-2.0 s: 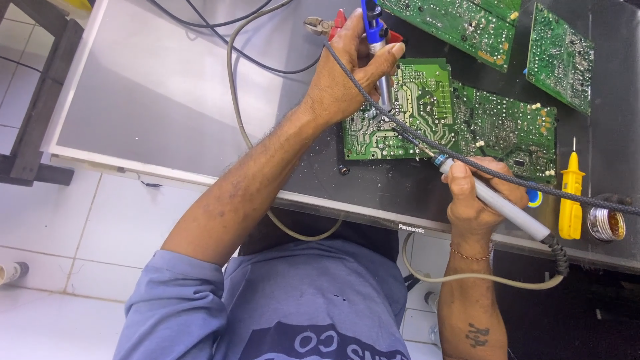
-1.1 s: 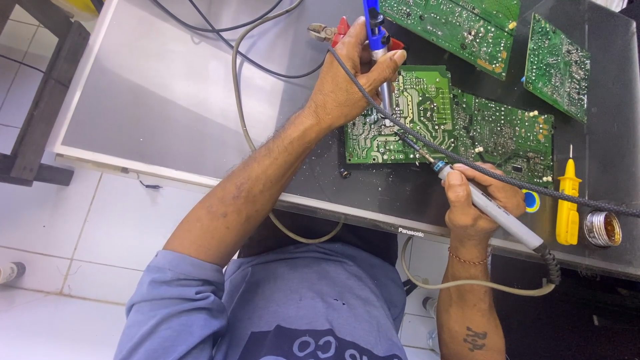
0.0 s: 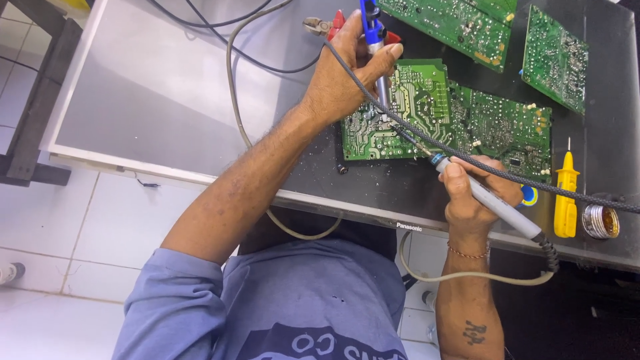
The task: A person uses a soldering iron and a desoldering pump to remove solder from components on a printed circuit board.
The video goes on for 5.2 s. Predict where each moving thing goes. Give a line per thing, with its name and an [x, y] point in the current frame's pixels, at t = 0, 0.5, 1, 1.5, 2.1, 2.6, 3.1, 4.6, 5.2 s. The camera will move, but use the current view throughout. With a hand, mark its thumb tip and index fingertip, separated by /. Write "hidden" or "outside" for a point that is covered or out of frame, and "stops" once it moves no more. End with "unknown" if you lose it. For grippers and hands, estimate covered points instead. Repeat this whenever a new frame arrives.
grey soldering iron: [483, 195] [484, 197] [486, 197] [487, 198] [485, 199] [488, 197] [491, 195] [476, 194] [509, 123]
left hand: [398, 49]/[384, 41] [398, 51]/[384, 45] [400, 49]/[390, 39] [396, 53]/[386, 39] [395, 52]/[386, 41] [395, 53]/[387, 36] [397, 53]/[390, 34] [399, 48]/[389, 26] [392, 46]/[386, 16]
right hand: [456, 167]/[457, 162] [455, 171]/[458, 164] [456, 168]/[457, 169] [455, 167]/[460, 165] [453, 167]/[459, 162] [455, 163]/[461, 162] [459, 162]/[460, 163] [442, 161]/[451, 157] [467, 108]/[467, 111]

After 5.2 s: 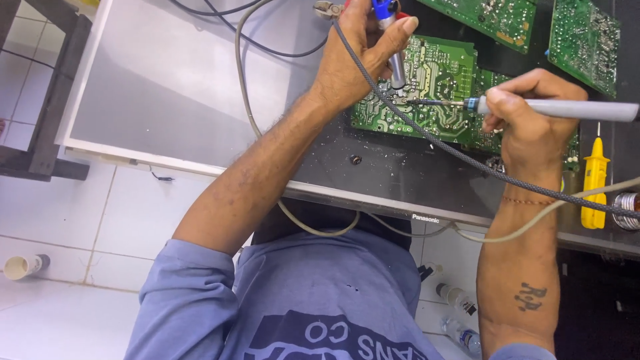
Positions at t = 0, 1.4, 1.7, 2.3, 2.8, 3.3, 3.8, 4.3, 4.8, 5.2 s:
grey soldering iron: [535, 107] [536, 114] [537, 116] [576, 129] outside outside outside outside [534, 152] [530, 140]
left hand: [408, 25]/outside [411, 22]/outside [412, 25]/outside [421, 22]/[404, 16] [425, 21]/[403, 16] [422, 20]/[404, 15] [420, 21]/[400, 16] [417, 22]/[394, 17] [405, 23]/[391, 9] [408, 22]/outside
right hand: [489, 91]/[489, 95] [492, 98]/[493, 101] [491, 99]/[491, 100] [529, 105]/[529, 108] outside outside outside outside [499, 125]/[500, 126] [494, 113]/[494, 117]

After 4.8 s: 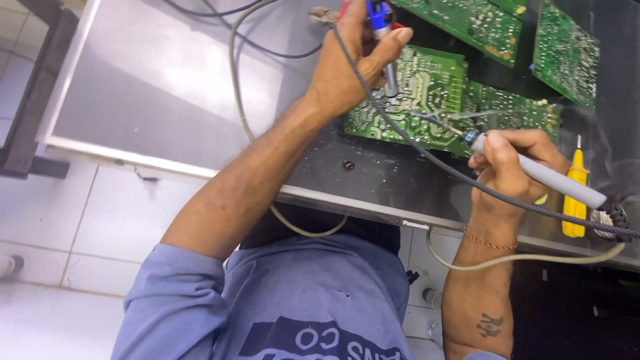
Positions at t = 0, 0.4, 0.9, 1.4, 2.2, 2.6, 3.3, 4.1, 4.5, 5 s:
grey soldering iron: [526, 165] [522, 153] [514, 158] [512, 161] [500, 172] [485, 184] [500, 179] [506, 170] [509, 168] [524, 133]
blue and silver desoldering pump: [381, 30] [387, 29] [383, 32] [385, 38] [388, 41] [385, 40] [390, 43] [391, 40] [395, 41] [391, 36]
left hand: [408, 35]/[394, 20] [410, 33]/outside [405, 29]/[396, 11] [406, 35]/[400, 18] [405, 39]/[402, 11] [406, 38]/[396, 39] [408, 37]/[408, 13] [413, 38]/[408, 13] [416, 37]/[410, 16] [414, 36]/[408, 9]
right hand: [494, 137]/[494, 138] [489, 125]/[489, 130] [484, 131]/[485, 132] [481, 135]/[483, 135] [467, 141]/[471, 140] [452, 144]/[458, 149] [468, 146]/[474, 144] [476, 137]/[476, 140] [476, 135]/[477, 141] [486, 111]/[488, 124]

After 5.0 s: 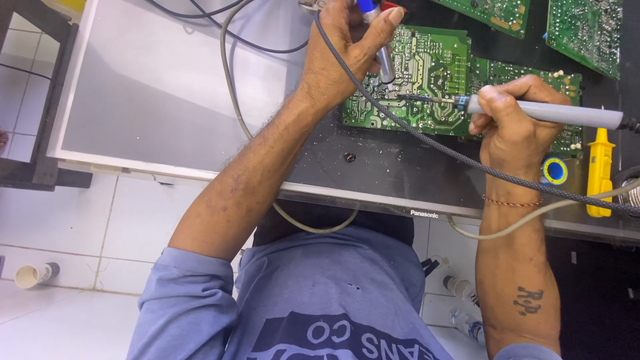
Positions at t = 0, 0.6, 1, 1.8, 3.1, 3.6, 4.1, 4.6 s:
grey soldering iron: [528, 109] [527, 112] [529, 112] [529, 118] [488, 169] [489, 169] [485, 174] [490, 172]
right hand: [485, 88]/[489, 102] [488, 91]/[489, 103] [488, 92]/[491, 105] [486, 98]/[488, 103] [452, 131]/[457, 137] [455, 133]/[459, 136] [452, 132]/[455, 137] [455, 133]/[460, 135]

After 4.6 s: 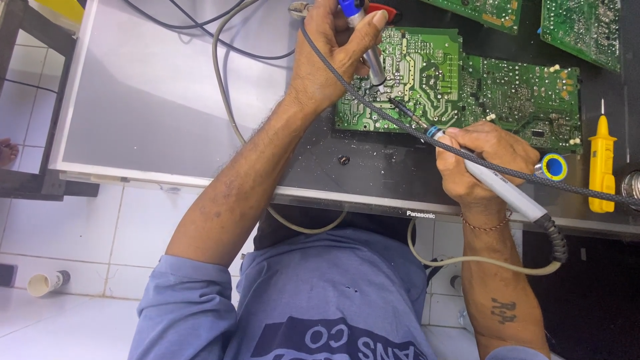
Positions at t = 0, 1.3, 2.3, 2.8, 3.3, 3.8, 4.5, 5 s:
grey soldering iron: [482, 172] [487, 169] [492, 163] [512, 130] [524, 95] [525, 99] stops
blue and silver desoldering pump: [357, 21] [357, 20] [355, 20] [354, 19] [354, 17] [352, 17] [353, 18] outside
left hand: [379, 22]/outside [377, 21]/outside [378, 20]/outside [378, 19]/outside [379, 18]/outside [377, 16]/[367, 1] [379, 15]/[370, 1] outside
right hand: [445, 134]/[451, 136] [450, 130]/[456, 136] [453, 128]/[464, 134] [472, 107]/[470, 113] [479, 79]/[482, 91] [481, 83]/[486, 98] stops

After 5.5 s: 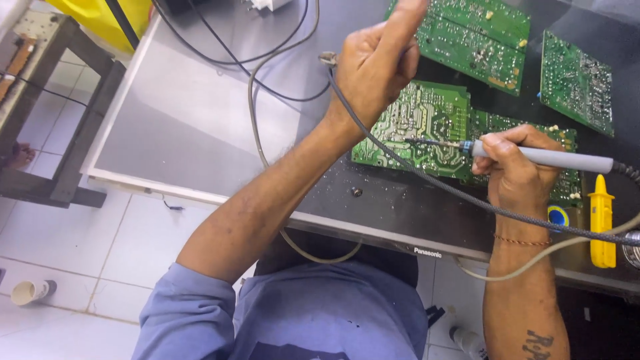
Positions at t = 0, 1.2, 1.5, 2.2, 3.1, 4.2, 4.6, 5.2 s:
blue and silver desoldering pump: [402, 30] [407, 32] [397, 59] [381, 61] [379, 68] [368, 65] [372, 68] [373, 70]
left hand: [419, 4]/[403, 83] [423, 19]/[446, 12] [423, 45]/[415, 37] [403, 55]/[389, 45] [399, 60]/[387, 53] [382, 51]/[374, 46] [389, 54]/[377, 53] [393, 60]/[382, 56]

